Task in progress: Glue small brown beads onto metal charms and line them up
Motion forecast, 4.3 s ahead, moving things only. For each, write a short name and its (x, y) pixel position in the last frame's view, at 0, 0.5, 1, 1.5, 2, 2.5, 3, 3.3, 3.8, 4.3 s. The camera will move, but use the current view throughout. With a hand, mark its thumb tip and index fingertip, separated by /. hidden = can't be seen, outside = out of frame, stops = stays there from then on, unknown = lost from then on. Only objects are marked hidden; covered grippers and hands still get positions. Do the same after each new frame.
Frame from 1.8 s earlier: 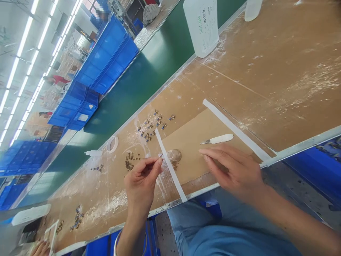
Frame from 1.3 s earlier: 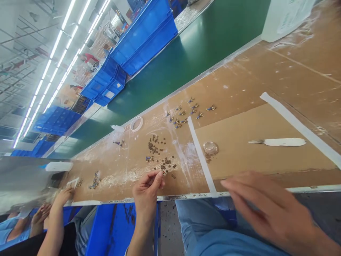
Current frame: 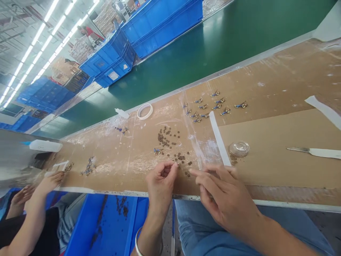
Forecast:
blue and gold metal charm: (176, 163) (177, 161) (178, 160) (177, 160) (178, 161) (196, 186) (200, 195) (208, 204) (203, 196) (203, 192)
left hand: (177, 163)/(178, 166) (183, 161)/(181, 163) (185, 160)/(182, 163) (187, 160)/(184, 163) (189, 161)/(185, 164) (205, 197)/(202, 196) (202, 208)/(210, 211) (204, 240)/(225, 229) (202, 210)/(209, 208) (204, 198)/(204, 198)
right hand: (205, 182)/(196, 182) (212, 186)/(204, 185) (208, 186)/(203, 183) (209, 185)/(204, 183) (212, 183)/(205, 180) (222, 198)/(213, 194) (225, 205)/(216, 201) (220, 206)/(212, 207) (226, 207)/(216, 205) (227, 203)/(217, 200)

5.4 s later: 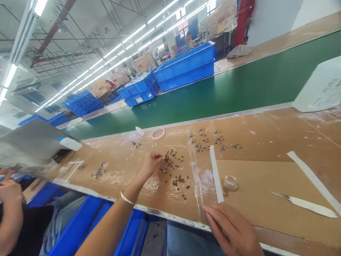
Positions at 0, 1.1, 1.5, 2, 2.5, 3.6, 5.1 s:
blue and gold metal charm: (164, 157) (219, 174) (231, 173) (216, 170) (176, 190) (178, 186) (181, 185)
left hand: (167, 156)/(164, 160) (220, 177)/(216, 173) (230, 175)/(230, 176) (215, 174)/(211, 172) (176, 192)/(174, 190) (177, 187)/(176, 187) (180, 185)/(179, 187)
right hand: (214, 215)/(205, 209) (215, 210)/(209, 210) (215, 209)/(210, 211) (218, 211)/(212, 210) (199, 209)/(194, 209) (188, 202)/(183, 199) (186, 206)/(184, 202)

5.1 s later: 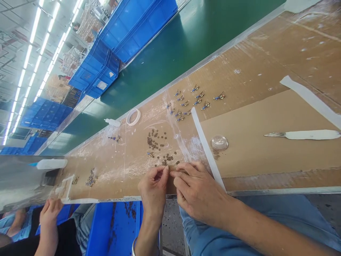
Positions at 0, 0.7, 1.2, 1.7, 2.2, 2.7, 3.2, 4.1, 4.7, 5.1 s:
blue and gold metal charm: (168, 166) (168, 188) (161, 170) (173, 104) hidden hidden hidden hidden hidden hidden
blue and gold metal charm: (151, 154) (151, 154) (151, 154) (151, 154) (151, 154) (151, 154) (151, 154) (141, 156) (197, 141) (211, 136)
left hand: (167, 167)/(167, 169) (166, 190)/(164, 187) (161, 170)/(161, 170) (176, 100)/(173, 104) (169, 176)/(174, 173) (170, 176)/(175, 175) (168, 176)/(172, 176) (139, 160)/(144, 157) (194, 146)/(191, 143) (210, 139)/(207, 139)
right hand: (177, 188)/(173, 184) (174, 192)/(171, 192) (187, 191)/(178, 186) (195, 186)/(185, 186) (192, 186)/(183, 185) (179, 178)/(179, 182) (175, 176)/(179, 181) (190, 184)/(180, 183) (193, 178)/(193, 182) (194, 178)/(195, 181)

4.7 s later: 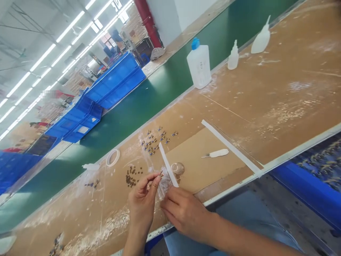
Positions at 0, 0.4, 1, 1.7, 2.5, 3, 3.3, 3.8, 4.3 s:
blue and gold metal charm: (161, 174) (168, 168) (165, 170) (144, 217) (152, 209) (153, 208) (154, 208) (154, 219) (158, 220)
left hand: (159, 178)/(158, 175) (168, 170)/(168, 170) (167, 171)/(167, 171) (139, 222)/(137, 220) (147, 213)/(148, 211) (147, 211)/(150, 210) (148, 209)/(152, 208) (146, 225)/(145, 220) (146, 227)/(147, 224)
right hand: (164, 208)/(165, 213) (165, 208)/(167, 211) (165, 206)/(167, 210) (161, 219)/(156, 219) (164, 220)/(159, 224) (162, 221)/(160, 223) (162, 222)/(159, 223) (155, 214)/(151, 217) (151, 220)/(150, 225)

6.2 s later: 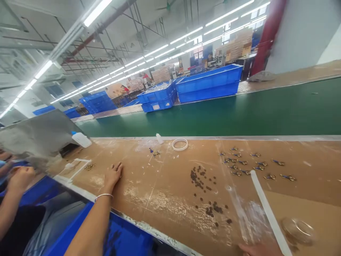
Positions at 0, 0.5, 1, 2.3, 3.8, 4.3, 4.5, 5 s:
blue and gold metal charm: hidden hidden hidden (310, 217) (295, 212) (231, 220) (223, 221) (223, 221)
bunch of blue and gold metal charms: hidden (160, 178) (180, 181) stops

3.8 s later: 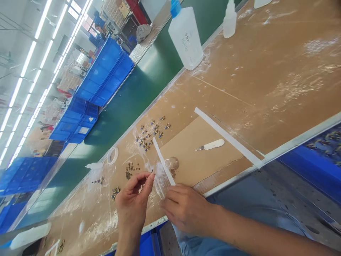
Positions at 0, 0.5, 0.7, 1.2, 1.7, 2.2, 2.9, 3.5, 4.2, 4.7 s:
blue and gold metal charm: (153, 172) (140, 204) (138, 209) (145, 204) (146, 201) (148, 200) (137, 221) (136, 236) (139, 221) (138, 226)
left hand: (153, 175)/(150, 175) (139, 209)/(138, 208) (136, 212)/(137, 211) (143, 208)/(146, 207) (144, 204)/(147, 204) (146, 202)/(150, 203) (139, 227)/(139, 226) (135, 246)/(136, 245) (133, 244)/(143, 227) (134, 234)/(136, 230)
right hand: (165, 209)/(166, 211) (163, 198)/(153, 199) (161, 200)/(149, 202) (159, 207)/(147, 211) (157, 206)/(148, 209) (158, 207)/(150, 211) (141, 223)/(139, 224) (144, 234)/(137, 239) (149, 219)/(142, 222) (148, 222)/(140, 225)

